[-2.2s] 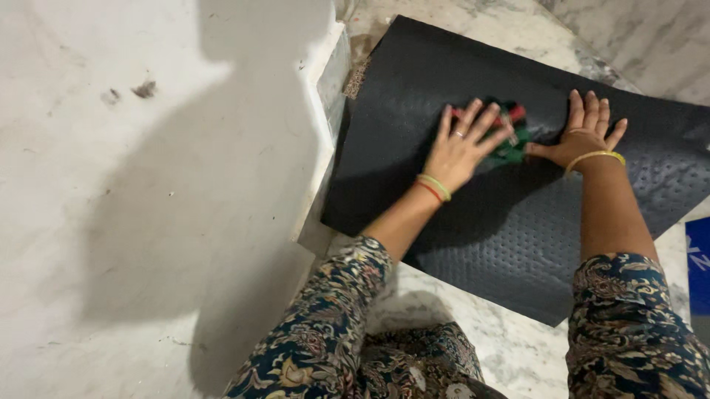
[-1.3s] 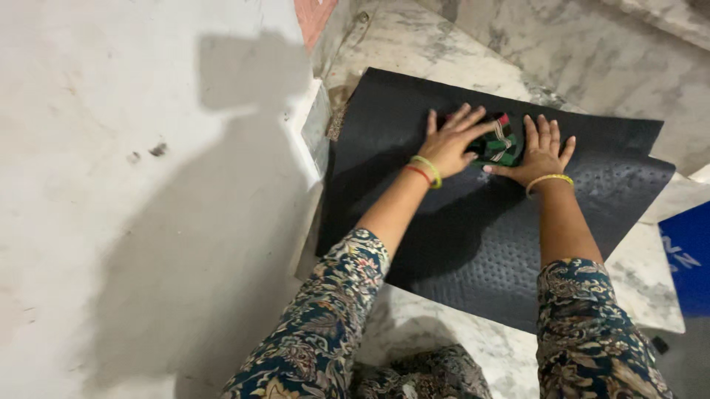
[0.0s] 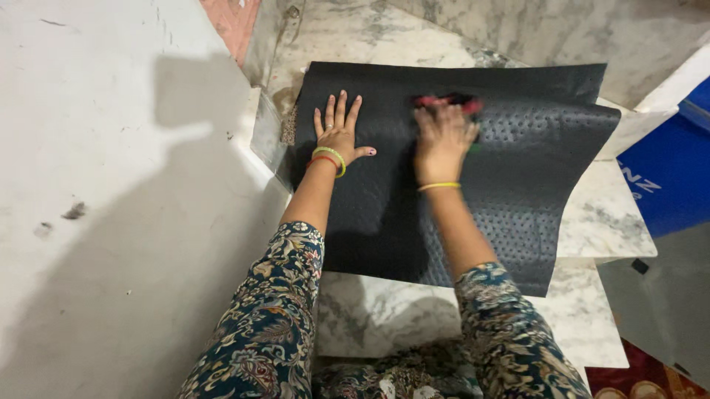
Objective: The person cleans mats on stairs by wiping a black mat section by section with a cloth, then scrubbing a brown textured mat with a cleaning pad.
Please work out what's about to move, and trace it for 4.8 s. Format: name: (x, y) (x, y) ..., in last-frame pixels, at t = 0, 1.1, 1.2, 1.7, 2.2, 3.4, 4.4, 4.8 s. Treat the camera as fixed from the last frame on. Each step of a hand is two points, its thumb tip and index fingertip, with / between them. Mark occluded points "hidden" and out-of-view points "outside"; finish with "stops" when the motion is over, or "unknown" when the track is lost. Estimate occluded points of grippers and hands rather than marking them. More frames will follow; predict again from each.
dark green and red cleaning cloth: (449, 114) (397, 188) (440, 180) (506, 196) (502, 207) (540, 262) (456, 251) (394, 230)
right hand: (427, 137)/(423, 113) (411, 200)/(396, 181) (450, 196)/(436, 174) (483, 202)/(509, 186) (495, 233)/(495, 208) (515, 269)/(535, 254) (446, 276)/(454, 260) (409, 246)/(399, 238)

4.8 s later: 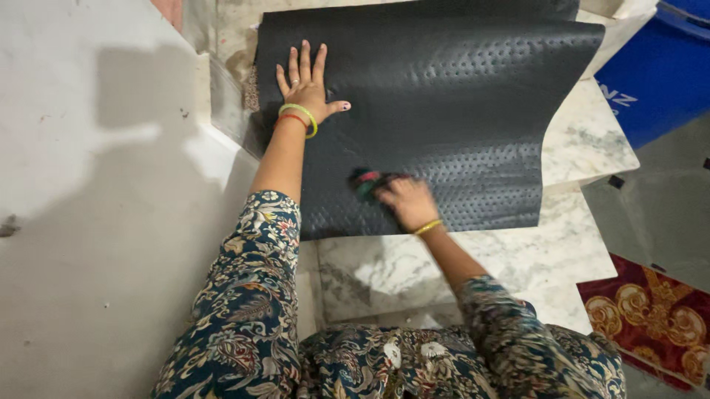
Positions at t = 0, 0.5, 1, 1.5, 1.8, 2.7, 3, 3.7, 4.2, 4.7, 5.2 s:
dark green and red cleaning cloth: (376, 186) (455, 133) (419, 106) (437, 42) (343, 53) (397, 78) (264, 72) (308, 83) (378, 89) (262, 119) (420, 157)
left hand: (348, 109)/(321, 44) (346, 106)/(319, 41) (348, 109)/(321, 46) (348, 110)/(323, 47) (346, 106)/(318, 44) (405, 110)/(422, 76) (289, 83)/(279, 60) (331, 108)/(327, 85) (390, 123)/(397, 93) (280, 145)/(277, 120) (407, 170)/(423, 158)
right hand: (392, 200)/(381, 194) (433, 142)/(451, 124) (435, 122)/(427, 106) (423, 81)/(426, 50) (342, 94)/(354, 33) (437, 83)/(437, 28) (424, 111)/(437, 22) (431, 111)/(441, 23) (435, 95)/(429, 18) (427, 100)/(439, 11) (430, 96)/(438, 8)

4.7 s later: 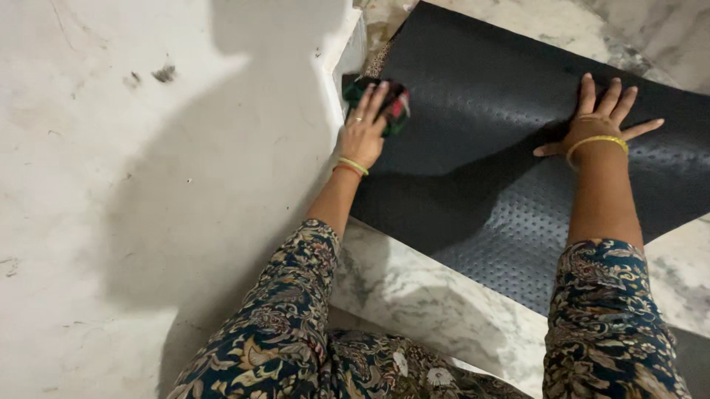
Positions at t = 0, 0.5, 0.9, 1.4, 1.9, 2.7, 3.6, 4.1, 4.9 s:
dark green and red cleaning cloth: (377, 103) (503, 203) (376, 146) (452, 214) (404, 190) (433, 204) (450, 222) (400, 219) (455, 173)
brown textured mat with black backing: (527, 150) (527, 150) (527, 150) (527, 150) (527, 150) (527, 150) (500, 166) (500, 160) (484, 150)
left hand: (381, 133)/(390, 110) (484, 209)/(505, 204) (378, 169)/(399, 143) (437, 223)/(465, 219) (404, 219)/(423, 193) (432, 235)/(448, 207) (436, 244)/(464, 230) (390, 239)/(408, 226) (453, 208)/(450, 186)
right hand: (536, 152)/(593, 75) (540, 150)/(595, 71) (552, 145)/(604, 66) (554, 149)/(608, 72) (557, 149)/(618, 70) (466, 270)/(500, 236) (486, 261)/(527, 236) (536, 239)/(521, 238) (513, 262)/(558, 245)

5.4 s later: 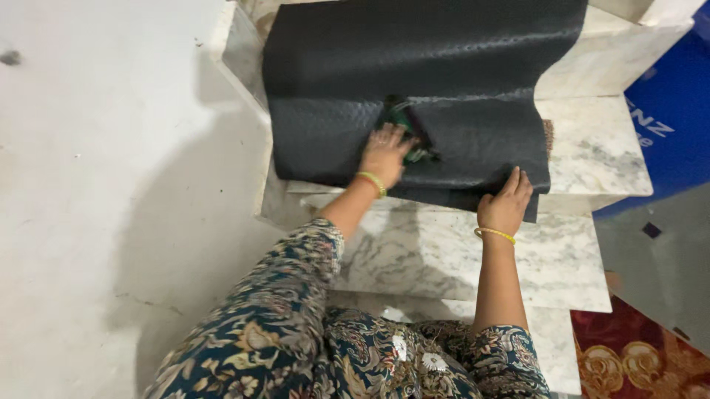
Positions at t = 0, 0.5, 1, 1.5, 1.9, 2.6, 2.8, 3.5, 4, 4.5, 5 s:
dark green and red cleaning cloth: (408, 131) (411, 132) (512, 133) (319, 131) (400, 150) (420, 158) (509, 169) (385, 138) (421, 129) (425, 135) (429, 38)
left hand: (399, 163)/(413, 140) (418, 165)/(413, 137) (501, 146)/(510, 128) (316, 157)/(322, 127) (397, 178)/(399, 162) (328, 179)/(311, 140) (318, 175)/(290, 142) (322, 178)/(299, 147) (324, 178)/(300, 148) stops
right hand: (492, 197)/(517, 168) (489, 201)/(516, 169) (483, 202)/(500, 172) (492, 202)/(509, 166) (484, 205)/(506, 166) (426, 169)/(433, 158) (501, 172)/(511, 165) (393, 151)/(382, 131) (408, 155)/(420, 129) (427, 129)/(427, 126) (408, 37)/outside

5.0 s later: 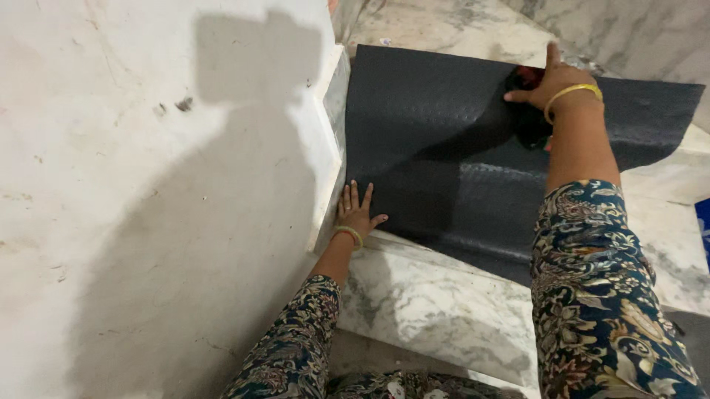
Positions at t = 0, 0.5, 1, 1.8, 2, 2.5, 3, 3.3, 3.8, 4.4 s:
dark green and red cleaning cloth: (529, 102) (528, 215) (496, 262) (529, 211) (586, 228) (364, 203) (621, 233) (402, 200) (554, 170) (408, 192)
brown textured mat with black backing: (499, 161) (486, 200) (487, 196) (485, 193) (480, 188) (496, 202) (487, 194) (494, 202) (492, 198) (489, 203)
left hand: (387, 216)/(370, 183) (388, 213)/(371, 184) (346, 202)/(347, 197) (357, 211)/(353, 196) (345, 197)/(348, 191) (342, 198)/(355, 198) (363, 216)/(361, 205) (343, 200)/(355, 202) (361, 221)/(357, 208) (360, 233)/(352, 211)
right hand: (508, 98)/(555, 38) (515, 201)/(534, 192) (487, 238)/(490, 224) (527, 232)/(523, 209) (563, 233)/(579, 214) (386, 225)/(371, 203) (593, 241)/(618, 230) (404, 227)/(406, 201) (545, 201)/(551, 177) (424, 230)/(409, 206)

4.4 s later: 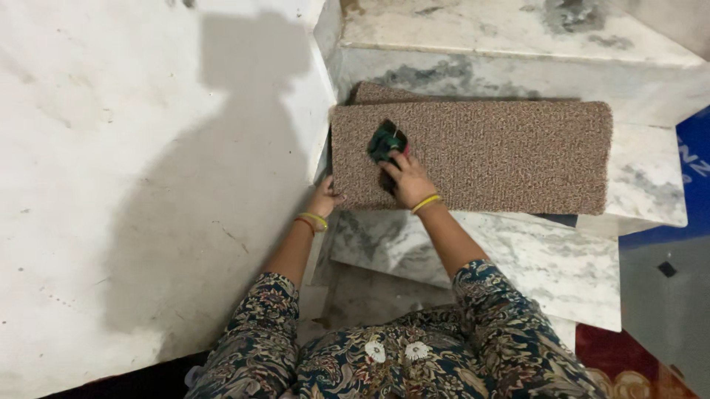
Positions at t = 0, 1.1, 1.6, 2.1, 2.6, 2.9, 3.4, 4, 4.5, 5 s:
dark green and red cleaning cloth: (387, 147) (616, 180) (350, 157) (589, 157) (384, 142) (511, 154) (430, 160) (492, 187) (373, 163) (575, 199)
brown textured mat with black backing: (470, 155) (464, 164) (476, 170) (465, 172) (469, 178) (465, 174) (474, 177) (479, 178) (484, 189) (464, 183)
left hand: (346, 194)/(338, 173) (346, 174)/(343, 170) (335, 152)/(342, 154) (328, 163)/(335, 162) (335, 161)/(333, 150) (344, 169)/(341, 157) (323, 152)/(339, 155) (347, 166)/(349, 171) (341, 162)/(357, 169) (345, 176)/(346, 173)
right hand: (404, 183)/(389, 161) (588, 191)/(629, 173) (375, 181)/(365, 151) (570, 176)/(596, 157) (395, 179)/(383, 160) (510, 176)/(508, 160) (400, 178)/(401, 160) (495, 202)/(489, 189) (368, 192)/(358, 174) (546, 221)/(544, 203)

